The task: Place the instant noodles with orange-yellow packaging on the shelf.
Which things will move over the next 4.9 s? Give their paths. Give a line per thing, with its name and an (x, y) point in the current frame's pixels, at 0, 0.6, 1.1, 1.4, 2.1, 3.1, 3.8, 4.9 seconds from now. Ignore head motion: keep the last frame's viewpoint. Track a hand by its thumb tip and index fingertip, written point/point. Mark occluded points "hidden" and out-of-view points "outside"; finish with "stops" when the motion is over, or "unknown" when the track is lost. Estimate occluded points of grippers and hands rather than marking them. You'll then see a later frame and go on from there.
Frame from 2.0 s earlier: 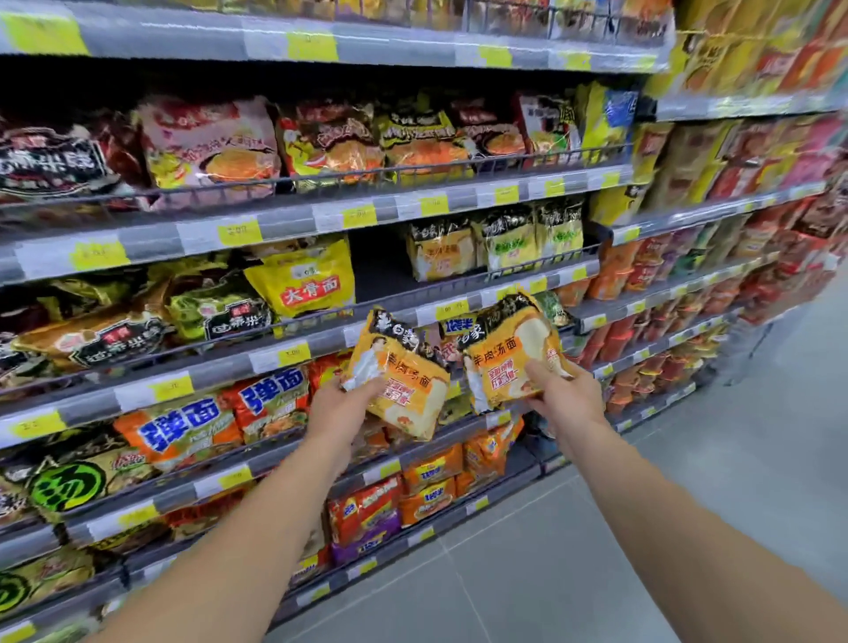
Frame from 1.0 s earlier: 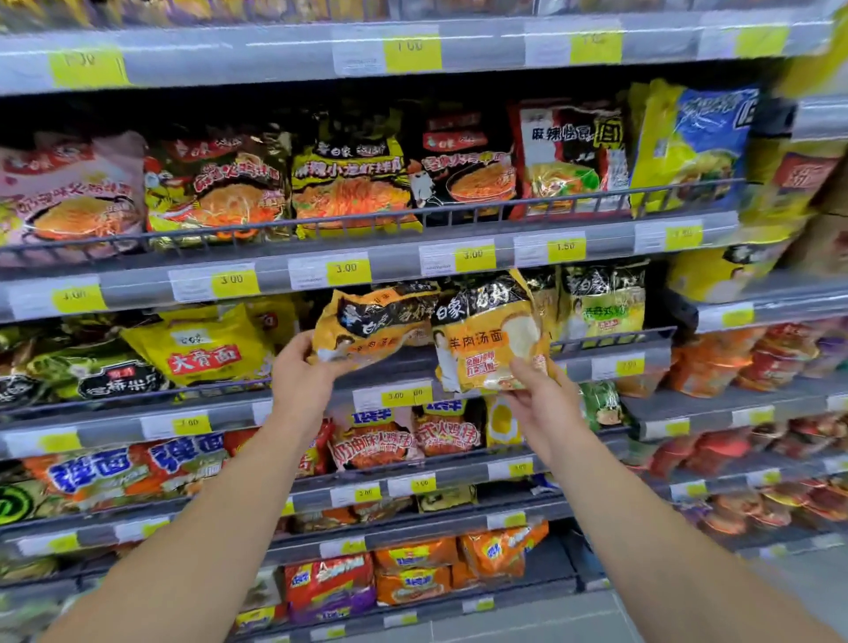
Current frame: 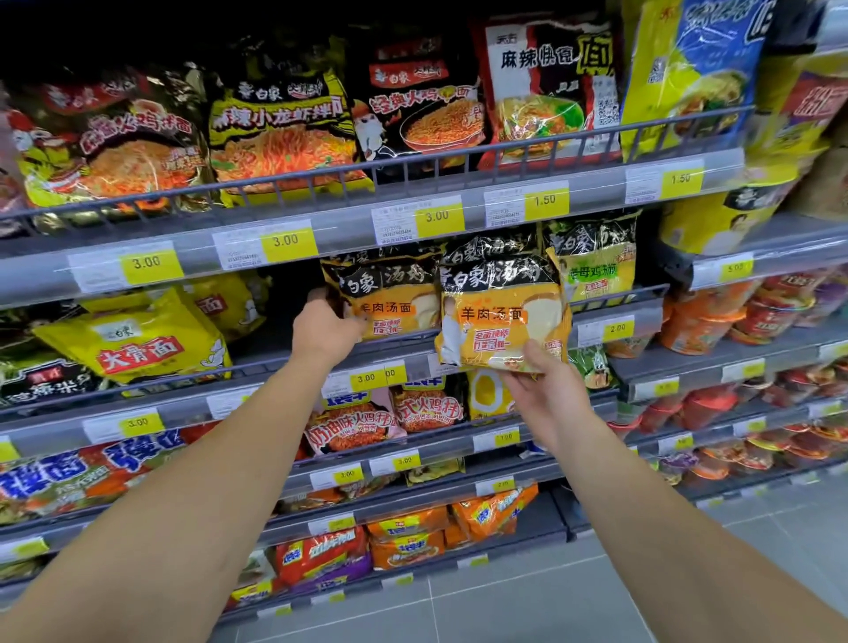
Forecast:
orange-yellow instant noodle packet: (501, 312) (515, 317) (403, 316) (382, 292) (367, 302) (372, 296) (380, 299) (418, 290)
left hand: (367, 317)/(346, 315) (470, 331)/(454, 325) (378, 330)/(367, 338) (358, 303)/(343, 308) (361, 312)/(348, 314) (356, 308)/(339, 304) (388, 295)/(385, 298) (424, 287)/(390, 274)
right hand: (521, 349)/(517, 342) (534, 358)/(521, 348) (452, 336)/(451, 334) (434, 302)/(437, 310) (415, 306)/(430, 302) (413, 315)/(407, 296) (424, 305)/(443, 288) (460, 305)/(468, 292)

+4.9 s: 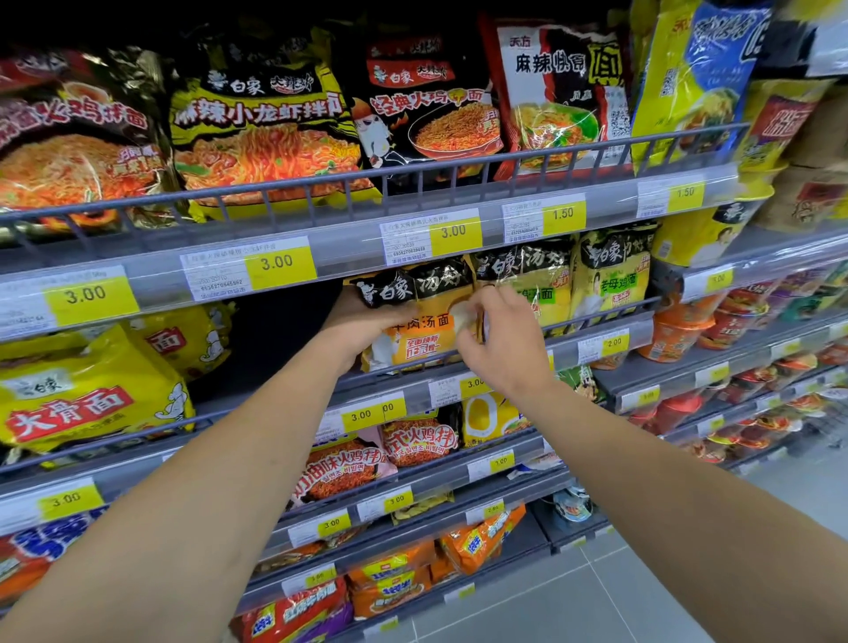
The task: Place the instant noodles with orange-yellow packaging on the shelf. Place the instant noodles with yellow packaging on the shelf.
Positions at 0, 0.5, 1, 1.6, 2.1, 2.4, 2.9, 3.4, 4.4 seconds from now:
left hand: (423, 309)/(379, 296) (422, 317)/(365, 295) (349, 446)/(317, 401) outside unknown
right hand: (465, 328)/(471, 314) (441, 367)/(441, 326) (408, 485)/(418, 415) outside unknown

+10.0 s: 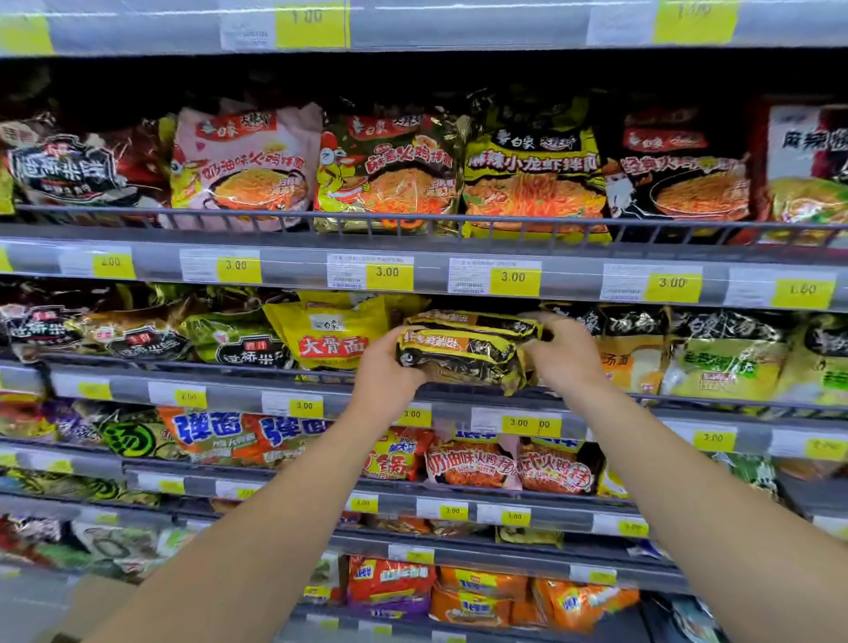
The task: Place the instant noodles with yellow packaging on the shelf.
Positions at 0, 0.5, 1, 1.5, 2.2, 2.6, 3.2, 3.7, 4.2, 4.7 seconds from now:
yellow instant noodle packet: (458, 358) (462, 351) (468, 356) (488, 345) (485, 333) (484, 328) (480, 325) (467, 327) (469, 372) (469, 372)
left hand: (440, 368)/(432, 335) (445, 355)/(420, 333) (458, 375)/(412, 308) (480, 361)/(449, 327) (456, 367)/(457, 336) (454, 361)/(453, 342) (462, 338)/(454, 299) (430, 379)/(430, 334) (367, 477)/(369, 422) outside
right hand: (524, 342)/(515, 318) (531, 328)/(525, 304) (541, 345)/(535, 319) (519, 382)/(517, 370) (502, 368)/(510, 343) (502, 369)/(508, 337) (496, 355)/(507, 347) (477, 383)/(502, 337) (411, 493)/(444, 432) outside

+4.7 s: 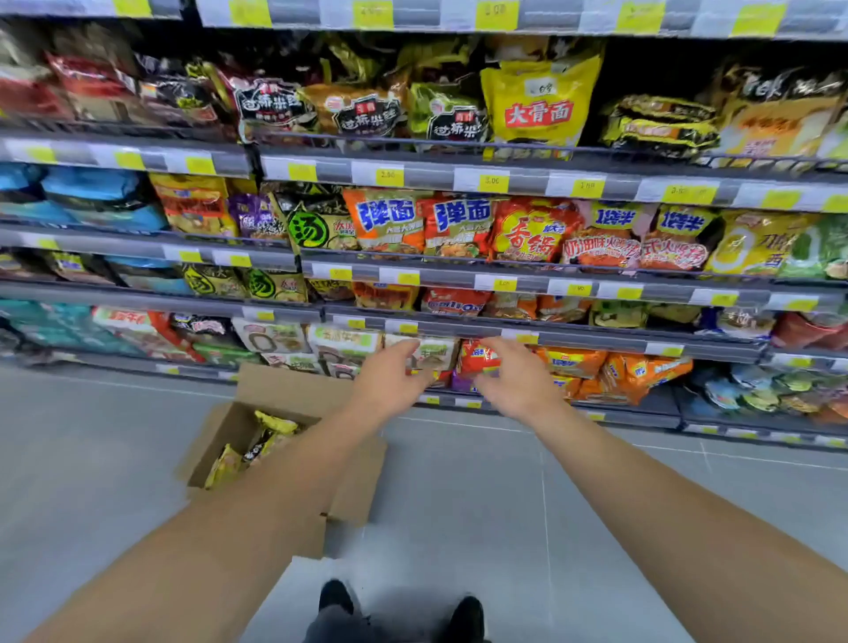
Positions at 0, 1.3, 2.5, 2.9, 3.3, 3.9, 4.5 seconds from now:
yellow instant noodle packet: (224, 467) (224, 467) (218, 468) (231, 454) (254, 455) (290, 454) (303, 458)
yellow instant noodle packet: (276, 423) (276, 423) (276, 423) (276, 423) (276, 423) (266, 443) (269, 457)
left hand: (430, 368)/(420, 338) (167, 446)/(171, 435) (191, 454)/(194, 451) (217, 452)/(219, 471) (242, 455)/(246, 463) (252, 438)/(250, 447) (255, 459)/(259, 455)
right hand: (478, 377)/(481, 341) (229, 462)/(243, 452) (235, 458)/(231, 460) (242, 459)/(239, 453) (260, 428)/(262, 440) (290, 454)/(297, 453) (303, 458)/(308, 455)

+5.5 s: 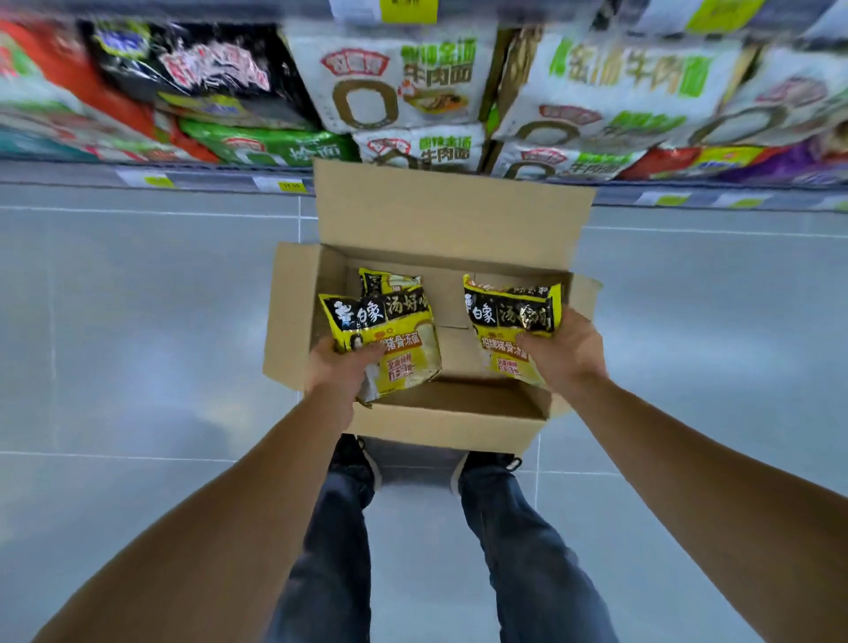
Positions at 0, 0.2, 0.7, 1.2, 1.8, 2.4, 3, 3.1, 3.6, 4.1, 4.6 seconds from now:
yellow instant noodle packet: (513, 329) (587, 334) hidden hidden hidden hidden hidden hidden hidden hidden hidden
yellow instant noodle packet: (386, 341) (404, 347) outside hidden hidden hidden hidden hidden hidden hidden hidden
left hand: (387, 348)/(367, 342) (408, 363)/(365, 352) unknown
right hand: (522, 333)/(527, 313) (607, 341)/(608, 317) unknown

